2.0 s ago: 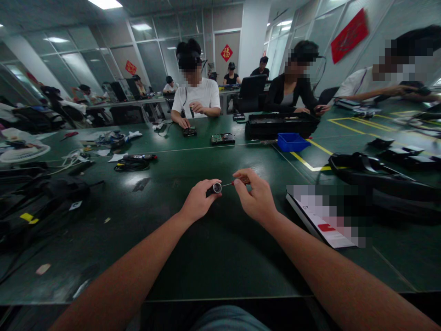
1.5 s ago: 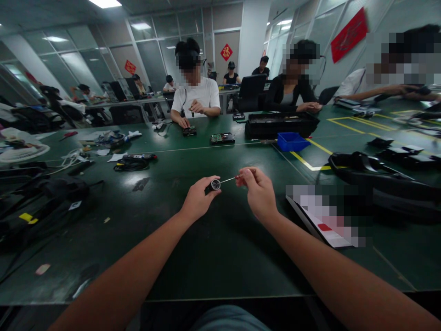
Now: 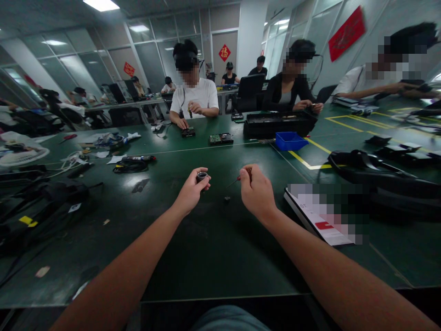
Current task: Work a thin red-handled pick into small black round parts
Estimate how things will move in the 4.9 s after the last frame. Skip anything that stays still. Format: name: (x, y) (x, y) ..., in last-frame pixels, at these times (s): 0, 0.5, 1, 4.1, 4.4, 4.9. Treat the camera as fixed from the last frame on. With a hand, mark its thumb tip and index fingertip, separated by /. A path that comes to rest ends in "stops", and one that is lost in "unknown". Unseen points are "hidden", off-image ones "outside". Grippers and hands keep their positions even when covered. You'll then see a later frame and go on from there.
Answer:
black cylindrical part with silver rim: (202, 177) (220, 195) (217, 191) hidden hidden hidden
black cylindrical part with silver rim: hidden hidden hidden (27, 233) (86, 205) (184, 179)
left hand: (208, 178)/(207, 171) (225, 196)/(229, 196) (225, 194)/(227, 196) (41, 226)/(30, 217) (91, 200)/(87, 190) (185, 179)/(190, 167)

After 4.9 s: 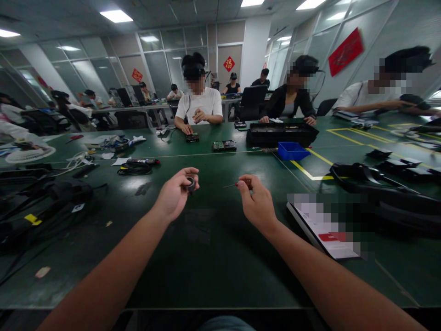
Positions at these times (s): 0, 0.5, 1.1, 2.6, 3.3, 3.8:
black cylindrical part with silver rim: (189, 184) (214, 198) (212, 194) (214, 194) stops
left hand: (190, 184)/(196, 173) (216, 202)/(222, 194) (215, 199)/(219, 188) (217, 200)/(220, 188) stops
right hand: (239, 182)/(237, 181) (231, 185)/(234, 192) (238, 182)/(236, 182) (238, 184)/(236, 183) (248, 177)/(243, 182) (245, 179)/(241, 183)

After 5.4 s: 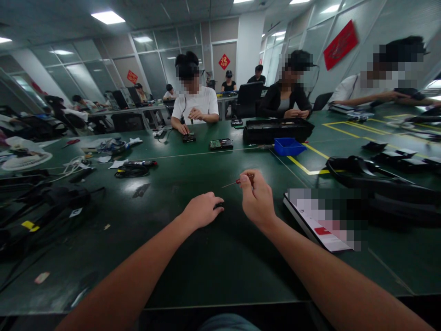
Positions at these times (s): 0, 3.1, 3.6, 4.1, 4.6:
black cylindrical part with silver rim: hidden hidden (149, 188) (211, 191) (212, 193)
right hand: (243, 176)/(239, 178) (237, 178)/(234, 182) (238, 178)/(235, 182) (235, 180)/(232, 182) (242, 176)/(238, 180)

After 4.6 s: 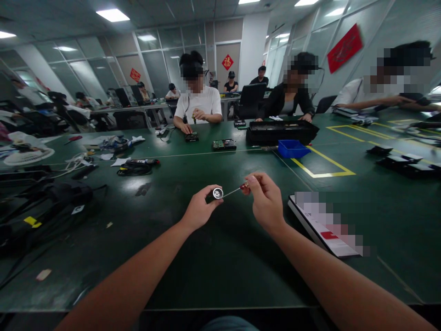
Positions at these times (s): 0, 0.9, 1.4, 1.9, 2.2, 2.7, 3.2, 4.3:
thin red-handled pick: (240, 188) (231, 192) (231, 192) (233, 189) (237, 185) (240, 186) (233, 190) (232, 192)
right hand: (249, 177)/(244, 181) (232, 187)/(241, 196) (235, 187)/(232, 191) (239, 184)/(235, 182) (249, 175)/(243, 180) (249, 175)/(244, 180) (235, 182)/(241, 193) (238, 188)/(233, 184)

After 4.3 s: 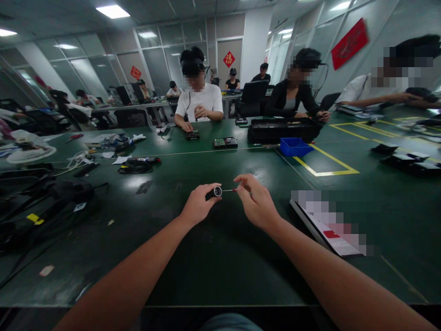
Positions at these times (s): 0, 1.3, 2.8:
thin red-handled pick: (234, 190) (241, 185) (245, 180)
black cylindrical part with silver rim: (215, 192) (221, 195) (225, 198)
left hand: (220, 197)/(222, 185) (224, 200)/(229, 187) (233, 200)/(235, 199)
right hand: (239, 186)/(234, 182) (246, 177)/(243, 181) (253, 173)/(249, 175)

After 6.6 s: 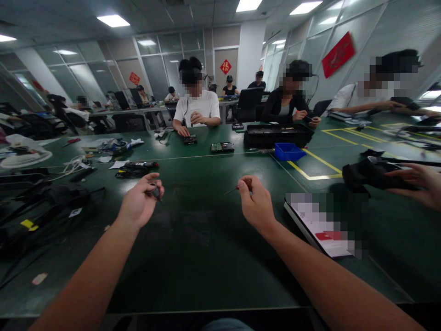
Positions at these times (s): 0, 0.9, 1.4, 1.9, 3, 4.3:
black cylindrical part with silver rim: (154, 191) (219, 196) (217, 194) (216, 194) (217, 195) (221, 198)
left hand: (155, 188)/(157, 176) (224, 202)/(225, 189) (223, 200)/(224, 189) (223, 199)/(224, 187) (222, 200)/(224, 189) (224, 202)/(229, 191)

